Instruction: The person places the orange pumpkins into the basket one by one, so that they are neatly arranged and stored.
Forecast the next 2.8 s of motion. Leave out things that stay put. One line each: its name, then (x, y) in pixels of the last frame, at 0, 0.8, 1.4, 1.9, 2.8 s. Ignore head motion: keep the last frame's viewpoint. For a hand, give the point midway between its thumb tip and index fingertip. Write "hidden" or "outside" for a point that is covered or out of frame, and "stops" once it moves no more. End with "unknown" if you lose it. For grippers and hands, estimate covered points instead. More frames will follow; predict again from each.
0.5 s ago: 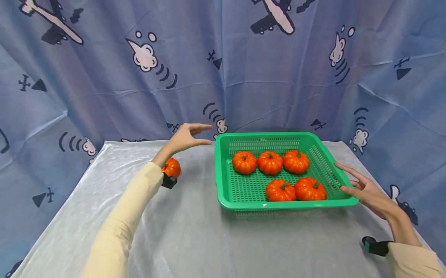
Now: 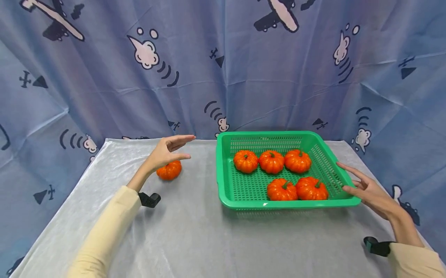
small orange pumpkin: (169, 169) (169, 169) (169, 169) (169, 169) (180, 136)
left hand: (199, 147) (177, 200) (151, 171) (169, 162) (193, 135)

